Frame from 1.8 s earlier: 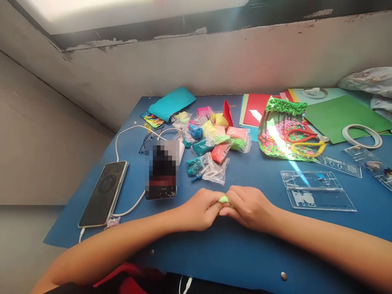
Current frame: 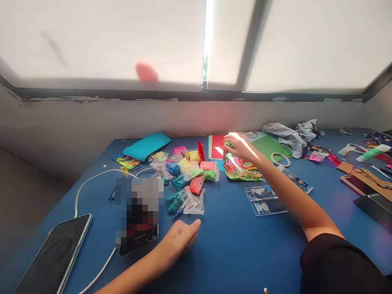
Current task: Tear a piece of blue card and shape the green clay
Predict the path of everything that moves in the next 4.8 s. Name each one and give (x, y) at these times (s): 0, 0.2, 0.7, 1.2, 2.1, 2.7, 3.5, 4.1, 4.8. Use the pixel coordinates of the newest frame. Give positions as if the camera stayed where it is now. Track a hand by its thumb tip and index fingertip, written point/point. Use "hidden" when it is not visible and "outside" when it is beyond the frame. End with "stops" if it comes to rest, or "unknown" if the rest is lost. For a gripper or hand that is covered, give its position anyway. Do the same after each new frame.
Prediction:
light green clay: (191, 233) (190, 232) (188, 231) (182, 240) hidden hidden (258, 192) stops
dark green card sheet: (271, 147) (271, 147) (271, 147) (271, 147) (271, 147) (263, 148) (270, 148) (276, 144) (275, 145)
left hand: (202, 219)/(179, 246) (198, 213)/(179, 243) (207, 225)/(207, 219) (207, 223)/(190, 245) (277, 198)/(271, 184) (272, 195)/(275, 186) (231, 162)/(226, 160) (237, 163)/(232, 161) (234, 160)/(229, 159)
right hand: (225, 144)/(225, 144) (251, 137)/(250, 138) (254, 154)/(258, 149) (261, 144)/(263, 144) (279, 137)/(278, 139) (265, 159)/(262, 151) (270, 150)/(267, 152) (277, 140)/(272, 142) (272, 142)/(270, 145)

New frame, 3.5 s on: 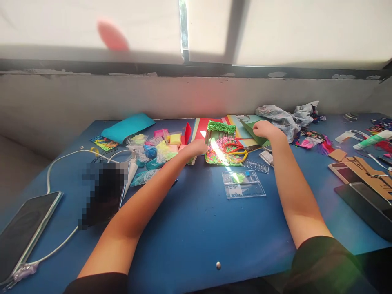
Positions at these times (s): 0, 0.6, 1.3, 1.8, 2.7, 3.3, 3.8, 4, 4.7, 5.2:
red card sheet: (204, 128) (204, 128) (204, 128) (204, 128) (204, 128) (204, 128) (204, 128) (204, 128) (211, 116) (214, 118)
left hand: (210, 146)/(206, 145) (215, 148)/(212, 146) (212, 144)/(209, 143) (201, 149)/(197, 146) (196, 153)/(192, 152) (198, 148)/(195, 145) (198, 144)/(195, 140) (200, 143)/(197, 140) (197, 139)/(194, 137) (194, 137)/(201, 120)
right hand: (254, 134)/(252, 137) (262, 123)/(258, 126) (257, 126)/(255, 130) (254, 128)/(254, 132) (216, 137)/(212, 135) (206, 148)/(205, 150) (207, 146)/(205, 148) (207, 147)/(205, 148) (206, 138)/(205, 140) (236, 125)/(234, 123)

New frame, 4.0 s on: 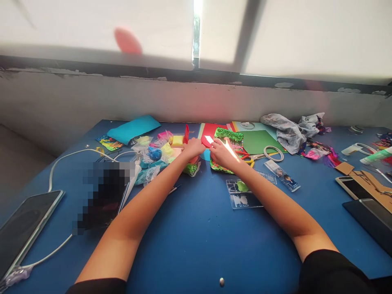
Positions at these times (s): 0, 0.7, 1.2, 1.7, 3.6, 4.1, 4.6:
red card sheet: (209, 133) (217, 121) (220, 123) (209, 131) stops
left hand: (205, 148)/(202, 145) (202, 144)/(199, 141) (200, 142)/(207, 125) (210, 149)/(211, 142) (212, 151)/(209, 146) stops
right hand: (212, 152)/(210, 153) (212, 144)/(211, 145) (242, 132)/(240, 130) (236, 133)/(239, 130) (248, 127)/(252, 124) unknown

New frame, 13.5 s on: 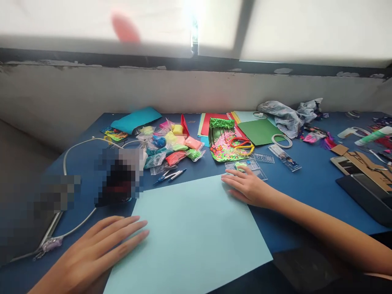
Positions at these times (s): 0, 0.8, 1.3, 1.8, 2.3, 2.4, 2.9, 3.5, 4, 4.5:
light blue card sheet: (187, 230) (201, 220) (226, 215) stops
clear stencil ruler: (262, 158) hidden hidden (255, 154) (210, 172) (211, 189) (210, 195) (208, 209) (212, 209) (214, 209)
right hand: (231, 188)/(221, 183) (251, 165)/(244, 166) (253, 152)/(248, 150) (249, 147)/(247, 153) (203, 171)/(209, 177) (199, 177)/(206, 183) (212, 176)/(213, 183) (222, 181)/(222, 171) (226, 186)/(227, 171) (246, 182)/(241, 167)

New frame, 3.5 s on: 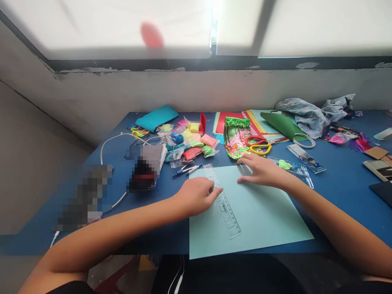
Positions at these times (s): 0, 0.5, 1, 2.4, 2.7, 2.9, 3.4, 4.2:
clear stencil ruler: (222, 203) (226, 202) (229, 202) (229, 206) (230, 200) (229, 199) (229, 200) hidden
left hand: (221, 191)/(210, 197) (230, 206)/(222, 178) stops
right hand: (237, 178)/(237, 168) (241, 183)/(242, 168) (262, 179)/(257, 165) unknown

